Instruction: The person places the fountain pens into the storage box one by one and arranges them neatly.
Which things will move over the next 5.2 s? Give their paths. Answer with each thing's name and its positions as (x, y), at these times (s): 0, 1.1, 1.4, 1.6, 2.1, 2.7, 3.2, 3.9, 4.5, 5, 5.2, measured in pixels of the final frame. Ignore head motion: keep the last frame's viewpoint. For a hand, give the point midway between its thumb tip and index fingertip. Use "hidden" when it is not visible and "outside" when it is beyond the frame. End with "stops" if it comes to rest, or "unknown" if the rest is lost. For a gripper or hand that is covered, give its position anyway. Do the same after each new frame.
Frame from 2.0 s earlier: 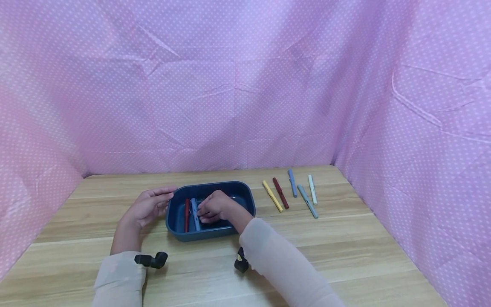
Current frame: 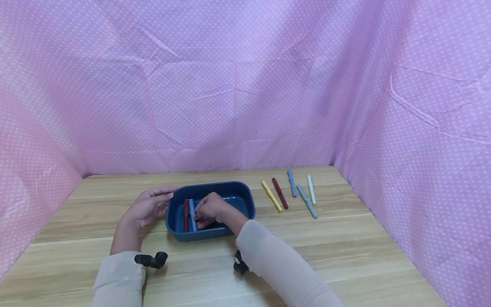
right hand: (191, 217) (202, 208) (205, 205) (206, 203) (211, 198) (217, 192) (228, 187) (250, 184) (271, 184) (284, 184) (288, 184)

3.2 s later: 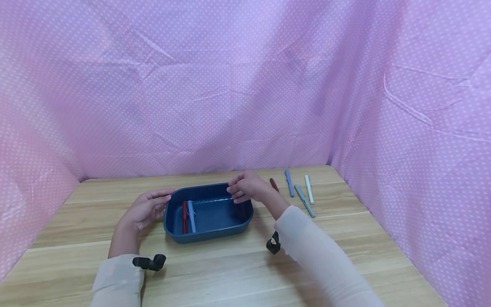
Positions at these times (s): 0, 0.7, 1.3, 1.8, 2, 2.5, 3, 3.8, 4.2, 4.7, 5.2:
right hand: (225, 190) (247, 186) (268, 185) (281, 184) (285, 184) (295, 184) (305, 185) (313, 184) (309, 187) (308, 188) (307, 190)

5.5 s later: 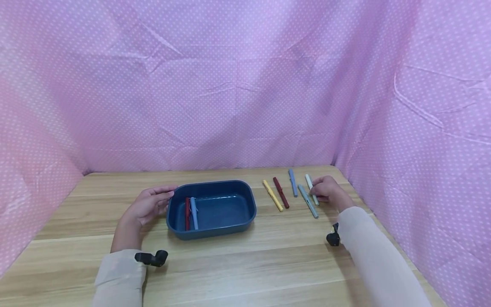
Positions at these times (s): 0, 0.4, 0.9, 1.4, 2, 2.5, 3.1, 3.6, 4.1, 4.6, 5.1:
white fountain pen: (312, 189) (315, 190) (316, 187) (310, 183) (303, 182) (298, 180) (289, 179) (281, 180) (274, 182) (265, 184) (253, 184)
right hand: (311, 190) (314, 191) (314, 187) (310, 183) (303, 182) (296, 181) (288, 179) (279, 180) (271, 183) (262, 186) (249, 186)

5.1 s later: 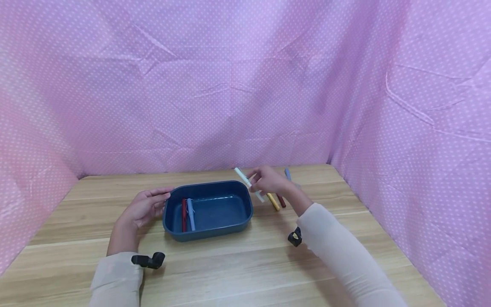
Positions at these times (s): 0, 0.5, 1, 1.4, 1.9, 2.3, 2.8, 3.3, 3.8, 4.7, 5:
white fountain pen: (249, 184) (238, 188) (229, 191) (221, 194) (216, 200) (213, 203) (208, 207) (205, 211) (200, 207) stops
right hand: (246, 186) (234, 188) (224, 192) (216, 195) (210, 201) (208, 206) (202, 209) (201, 215) (195, 212) stops

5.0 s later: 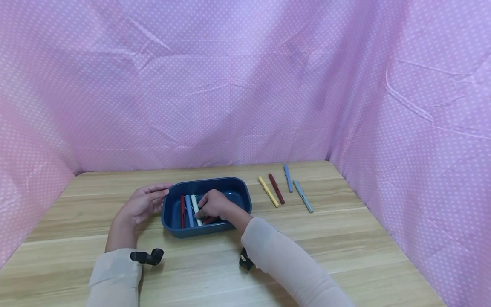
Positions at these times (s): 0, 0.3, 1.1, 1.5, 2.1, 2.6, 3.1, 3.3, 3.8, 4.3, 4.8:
right hand: (193, 215) (194, 214) (200, 208) (205, 199) (213, 187) (223, 179) (242, 175) (249, 175) (264, 176) (273, 178) (282, 176)

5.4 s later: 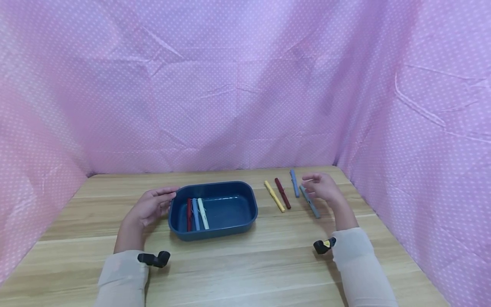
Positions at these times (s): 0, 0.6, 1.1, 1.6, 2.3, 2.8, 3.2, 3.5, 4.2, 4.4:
gray-green fountain pen: (310, 201) (310, 201) (310, 201) (310, 201) (310, 200) (308, 200) (310, 200) (310, 199) (305, 192) (302, 190)
right hand: (302, 181) (309, 186) (308, 191) (308, 194) (307, 197) (306, 200) (307, 199) (307, 198) (303, 193) (301, 191)

